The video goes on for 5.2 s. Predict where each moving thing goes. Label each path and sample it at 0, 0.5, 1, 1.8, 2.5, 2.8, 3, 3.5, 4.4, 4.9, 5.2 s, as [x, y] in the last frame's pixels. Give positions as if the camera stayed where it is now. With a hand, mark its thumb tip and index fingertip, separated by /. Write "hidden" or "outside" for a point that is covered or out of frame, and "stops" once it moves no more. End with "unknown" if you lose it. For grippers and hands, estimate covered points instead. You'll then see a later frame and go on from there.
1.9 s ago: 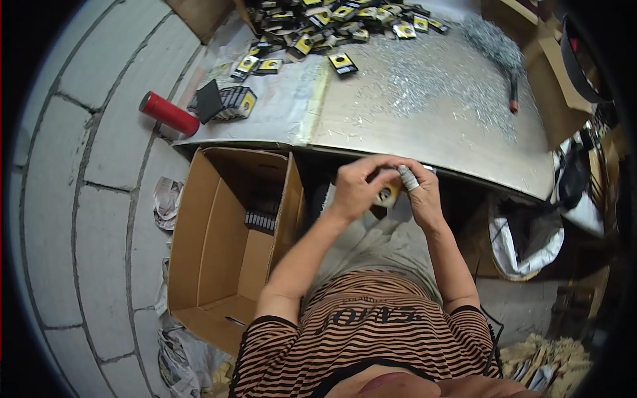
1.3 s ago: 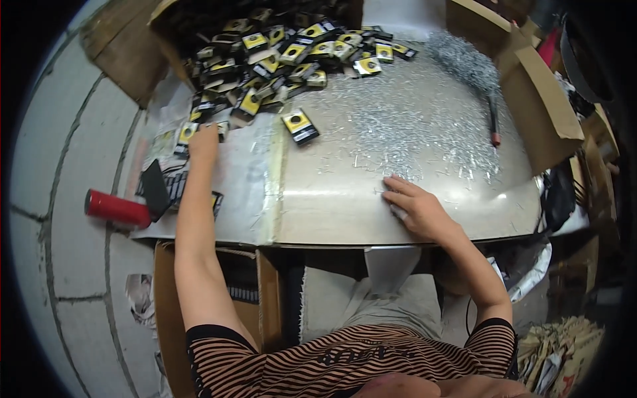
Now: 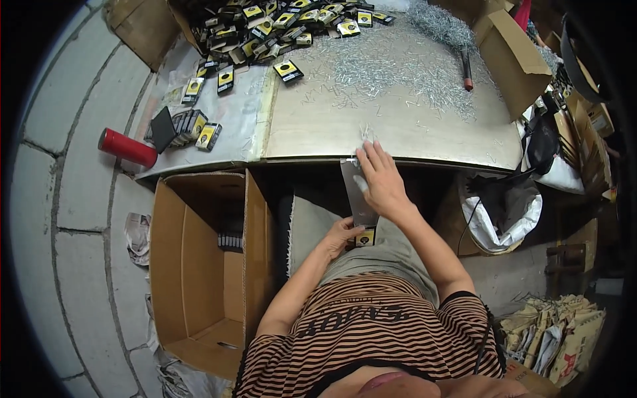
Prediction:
small black and yellow box: [364, 237] [359, 239] [356, 218] [363, 212] [342, 193] [317, 140] [196, 131] [200, 133] [205, 135] stops
small black and yellow box: [193, 90] [193, 90] [193, 90] [193, 90] [193, 90] [193, 90] [193, 90] [193, 90] [324, 98] [360, 234] [362, 231]
left hand: [364, 227]/[366, 220] [364, 234]/[368, 220] [354, 219]/[345, 198] [365, 212]/[341, 172] [342, 181]/[331, 164] [325, 140]/[315, 122] [223, 137]/[213, 126] [219, 122]/[208, 102] [323, 102]/[321, 83] [360, 235]/[363, 225] [363, 218]/[367, 219]
right hand: [361, 177]/[361, 150] [376, 233]/[362, 222] [381, 208]/[372, 196] [366, 192]/[362, 189] [344, 178]/[339, 176] [398, 121]/[387, 124] [413, 129]/[406, 129] [388, 86]/[380, 84] [387, 110]/[380, 89] [387, 127]/[378, 108] [383, 131]/[382, 111]

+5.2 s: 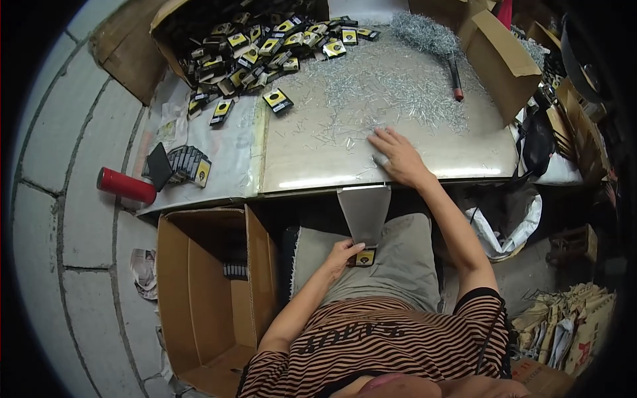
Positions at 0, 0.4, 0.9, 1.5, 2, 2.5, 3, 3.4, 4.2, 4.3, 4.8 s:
small black and yellow box: [363, 257] [363, 258] [364, 257] [361, 259] [363, 258] [364, 257] [362, 261] [361, 268] [348, 251] stops
left hand: [364, 243]/[367, 244] [364, 247]/[367, 245] [365, 246]/[368, 243] [364, 249]/[368, 243] [365, 256]/[367, 245] [367, 251]/[369, 243] [367, 257]/[367, 245] [366, 261]/[367, 253] [352, 247]/[339, 232] [349, 245]/[329, 224] [348, 239]/[335, 213]
right hand: [376, 157]/[373, 136] [392, 147]/[390, 124] [367, 127]/[368, 116] [369, 158]/[369, 138] [379, 186]/[372, 177] [376, 177]/[374, 167] [375, 249]/[361, 241] [368, 248]/[359, 239] [352, 231]/[341, 224] stops

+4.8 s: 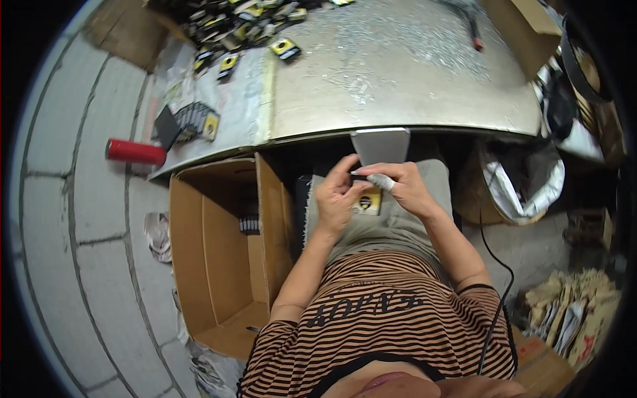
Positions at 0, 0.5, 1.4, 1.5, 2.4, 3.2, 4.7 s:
small black and yellow box: [365, 197] [305, 167] [218, 128] stops
small black and yellow box: [228, 67] [228, 67] [329, 176] [346, 200] [380, 214] [389, 163] [403, 217]
left hand: [367, 182]/[354, 154] [242, 82]/[222, 66] [334, 176]/[334, 156] [352, 202]/[349, 187] [384, 206]/[387, 204] [304, 175]/[303, 171] [397, 213]/[389, 174]
right hand: [371, 177]/[362, 171] [348, 132]/[334, 116] [403, 87]/[398, 68] [390, 106]/[384, 79] [401, 190]/[392, 178] [413, 149]/[409, 141] [408, 192]/[401, 184]

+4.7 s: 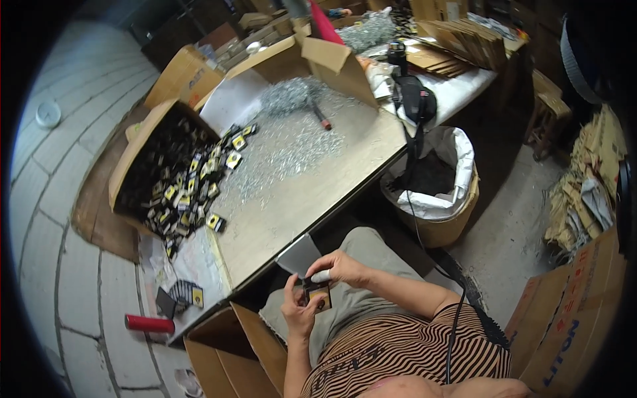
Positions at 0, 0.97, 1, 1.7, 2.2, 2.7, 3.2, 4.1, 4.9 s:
small black and yellow box: [317, 296] [197, 292] [198, 290] stops
small black and yellow box: [215, 222] [215, 222] [215, 222] [218, 219] [328, 306] [336, 296] [337, 293] [335, 298] [302, 288]
left hand: [323, 295]/[297, 275] [203, 293]/[190, 281] [202, 293]/[190, 282] [219, 217]/[223, 216] [331, 299]/[329, 296] [330, 288]/[334, 284] [331, 281]/[334, 281] [339, 292]/[338, 286] [304, 291]/[294, 286]
right hand: [314, 278]/[308, 276] [259, 208]/[255, 205] [255, 203]/[251, 199] [282, 208]/[267, 205] [273, 226]/[264, 215] [311, 253]/[291, 247] [294, 248]/[279, 240] [336, 286]/[322, 285] [290, 279]/[283, 274]

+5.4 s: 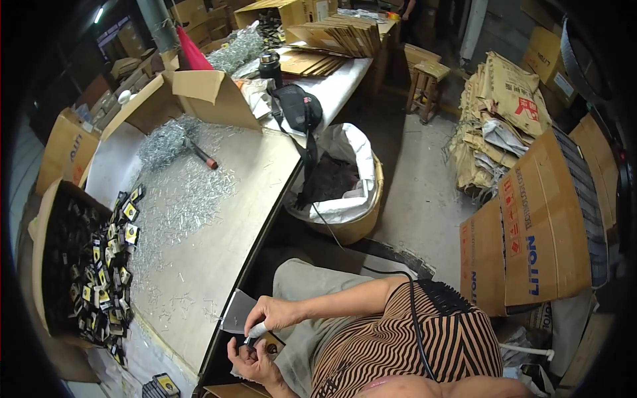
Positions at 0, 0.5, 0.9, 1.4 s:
left hand: [261, 342]/[231, 339] [255, 348]/[235, 341] [256, 344]/[233, 341] [252, 355]/[233, 350]
right hand: [253, 336]/[249, 336] [255, 349]/[247, 344] [251, 344]/[239, 338] [250, 353]/[241, 349]

